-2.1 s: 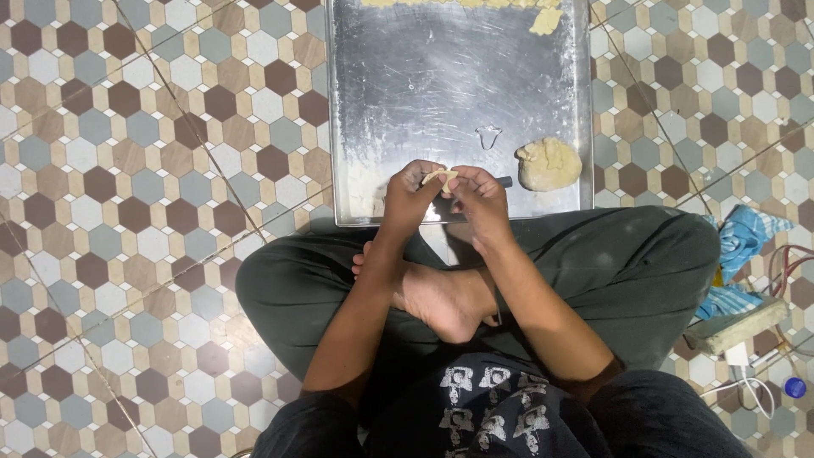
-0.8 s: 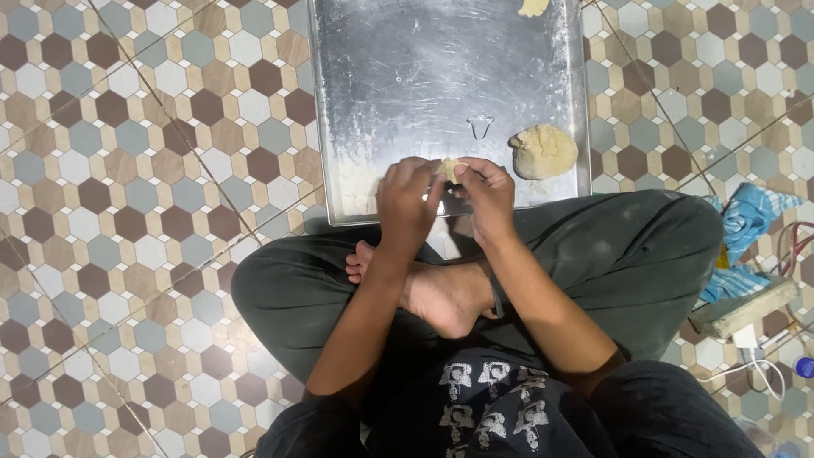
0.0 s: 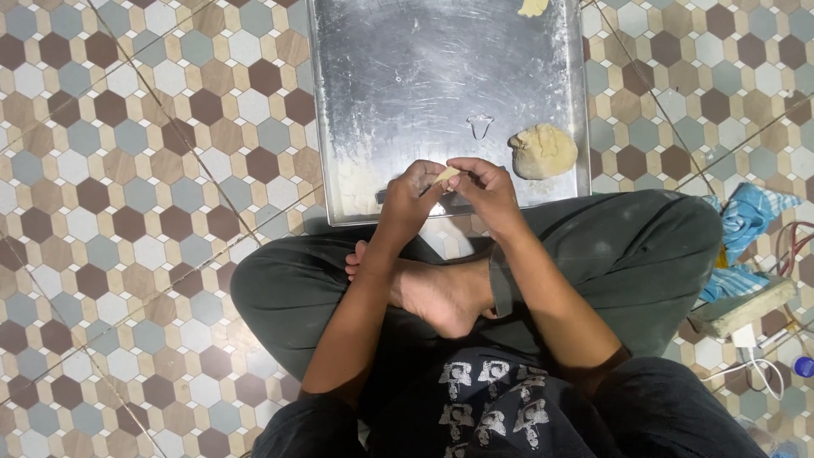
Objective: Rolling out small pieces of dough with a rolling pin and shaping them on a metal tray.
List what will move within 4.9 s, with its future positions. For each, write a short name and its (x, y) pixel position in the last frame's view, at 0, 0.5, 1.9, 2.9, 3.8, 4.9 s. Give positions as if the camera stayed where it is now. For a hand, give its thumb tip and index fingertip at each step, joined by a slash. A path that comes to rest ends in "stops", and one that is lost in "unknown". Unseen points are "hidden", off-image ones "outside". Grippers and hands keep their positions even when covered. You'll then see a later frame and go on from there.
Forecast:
small piece of dough: (446, 174) (448, 169) (428, 166) (450, 152) (440, 149) (440, 149)
thin dark rolling pin: (443, 186) (443, 186) (443, 186) (443, 186) (440, 155) (430, 158)
small metal cookie cutter: (480, 126) (480, 126) (470, 132) hidden (546, 148) (546, 148)
left hand: (444, 182)/(445, 167) (433, 175)/(435, 173) (428, 175)/(419, 159) (441, 154)/(443, 147) (420, 143)/(409, 134) (414, 135)/(398, 118)
right hand: (447, 178)/(448, 165) (456, 173)/(457, 166) (473, 137)/(477, 124) (544, 144)/(553, 117) (464, 160)/(460, 147) (449, 137)/(462, 106)

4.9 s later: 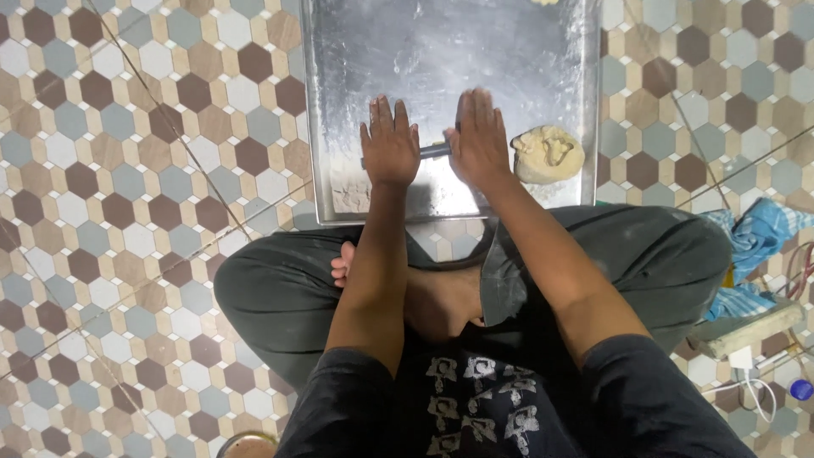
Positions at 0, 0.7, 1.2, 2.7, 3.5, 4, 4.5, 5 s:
left hand: (414, 124)/(398, 103) (413, 112)/(399, 82) (412, 136)/(398, 106) (416, 109)/(400, 77) (412, 149)/(397, 123) (412, 118)/(396, 90) (416, 108)/(395, 78) (413, 138)/(396, 111)
right hand: (451, 129)/(467, 95) (453, 99)/(472, 58) (447, 117)/(470, 79) (443, 90)/(473, 57) (444, 129)/(466, 96) (440, 99)/(473, 66) (445, 81)/(477, 49) (452, 116)/(479, 82)

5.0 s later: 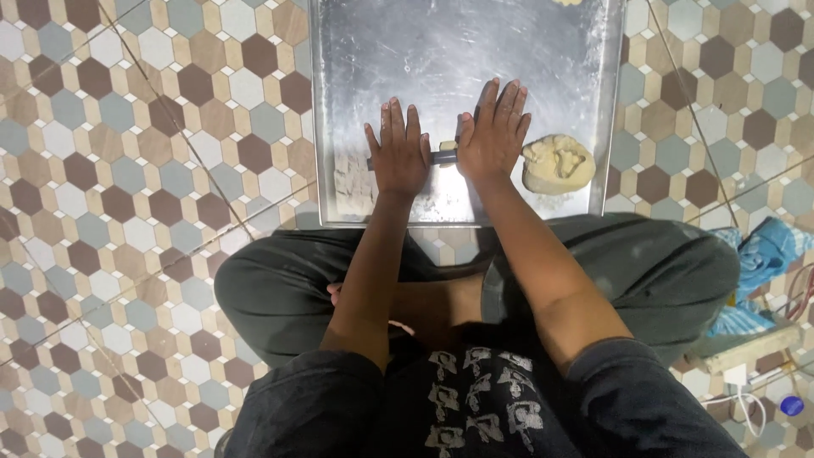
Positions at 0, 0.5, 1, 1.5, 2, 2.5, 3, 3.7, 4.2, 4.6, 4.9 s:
small piece of dough: (448, 149) (448, 149) (448, 149) (448, 149) (448, 149) (448, 149) (448, 149) (448, 149) (451, 157) (434, 142) (433, 136)
thin dark rolling pin: (435, 158) (436, 160) (431, 152) (434, 157) (428, 149) (430, 148) (433, 156) (435, 176) (439, 186) (440, 188) (444, 176)
left hand: (426, 136)/(410, 107) (420, 141)/(400, 117) (416, 118)/(398, 91) (420, 145)/(402, 117) (410, 122)/(392, 95) (415, 128)/(399, 100) (425, 154)/(410, 124) (426, 149)/(418, 123) (443, 141)/(440, 134) (415, 134)/(412, 136) (419, 137)/(416, 137)
right hand: (467, 116)/(497, 81) (462, 128)/(489, 94) (456, 101)/(484, 68) (456, 117)/(477, 82) (444, 86)/(470, 50) (454, 96)/(481, 59) (462, 127)/(484, 92) (468, 184)/(465, 159) (477, 189)/(466, 177) (477, 192)/(467, 179) (480, 187)/(473, 170)

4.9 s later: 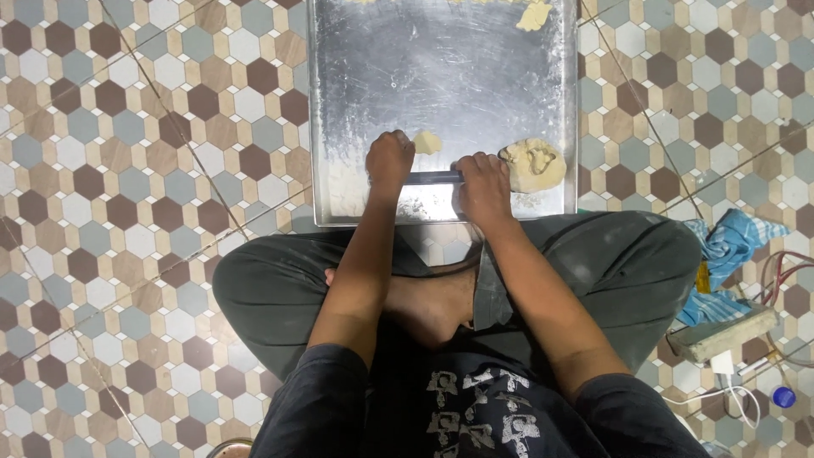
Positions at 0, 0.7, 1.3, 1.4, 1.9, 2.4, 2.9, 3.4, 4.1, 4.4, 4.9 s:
thin dark rolling pin: (432, 178) (421, 143) (419, 142) (419, 143) (421, 142) (418, 146) (418, 154) (418, 152) (418, 137) (417, 135) (420, 150)
left hand: (408, 147)/(405, 147) (406, 131)/(386, 111) (403, 128)/(388, 108) (403, 127)/(388, 106) (403, 115)/(390, 88) (403, 130)/(390, 109) (405, 148)/(390, 126) (406, 146)/(391, 123) (402, 106)/(390, 75) (402, 113)/(388, 86) (410, 148)/(396, 123)
right hand: (466, 186)/(459, 171) (444, 148)/(438, 131) (438, 123)/(449, 94) (440, 122)/(450, 92) (442, 115)/(457, 76) (438, 121)/(449, 92) (436, 135)/(452, 112) (436, 135)/(454, 111) (439, 102)/(456, 63) (439, 107)/(454, 68) (439, 132)/(459, 107)

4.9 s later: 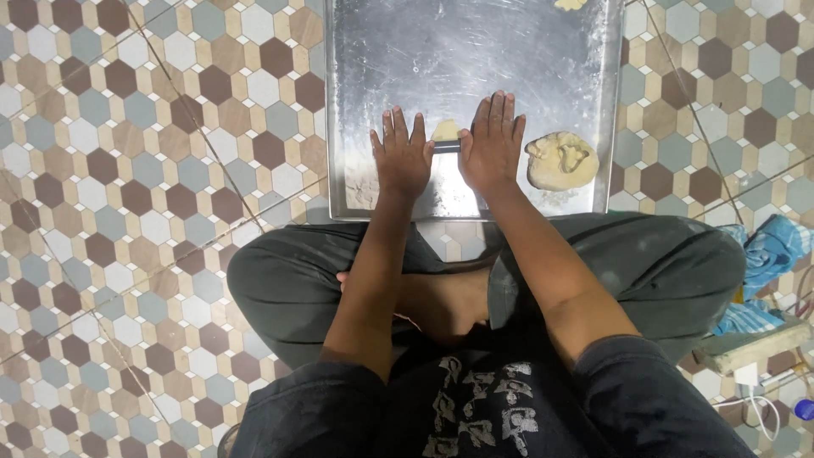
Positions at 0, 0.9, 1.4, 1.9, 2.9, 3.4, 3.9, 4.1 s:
thin dark rolling pin: (441, 146) (440, 125) (437, 123) (440, 145) (440, 119) (440, 124) (440, 144) (438, 141)
left hand: (431, 144)/(417, 116) (427, 98)/(416, 68) (423, 92)/(411, 56) (430, 138)/(418, 108) (428, 88)/(416, 57) (425, 92)/(412, 60) (430, 140)/(413, 111) (433, 148)/(411, 113)
right hand: (463, 130)/(485, 101) (466, 90)/(489, 52) (463, 80)/(489, 40) (467, 122)/(486, 93) (466, 82)/(489, 43) (467, 80)/(493, 47) (467, 124)/(490, 96) (465, 126)/(489, 102)

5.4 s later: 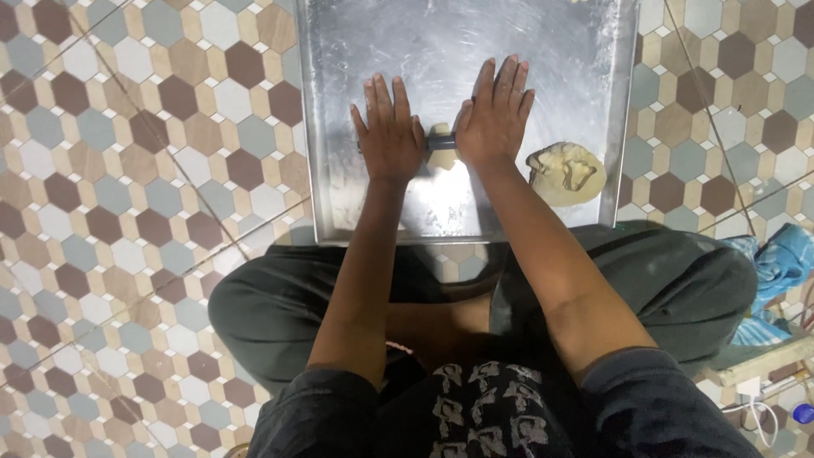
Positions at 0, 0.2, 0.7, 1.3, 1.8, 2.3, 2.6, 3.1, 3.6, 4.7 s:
thin dark rolling pin: (434, 142) (435, 153) (433, 164) (437, 148) (435, 137) (436, 143) (439, 159) (439, 158) (434, 133) (436, 169)
left hand: (416, 117)/(394, 80) (422, 137)/(402, 106) (431, 169)/(405, 133) (423, 119)/(404, 85) (422, 89)/(401, 51) (423, 125)/(412, 88) (427, 154)/(413, 121) (426, 150)/(409, 118) (424, 83)/(400, 47) (442, 196)/(410, 144)
right hand: (470, 104)/(494, 62) (469, 129)/(495, 88) (463, 155)/(485, 122) (470, 108)/(497, 66) (474, 69)/(504, 31) (472, 106)/(502, 68) (468, 139)/(497, 105) (470, 136)/(495, 105) (466, 66)/(497, 26) (460, 166)/(484, 132)

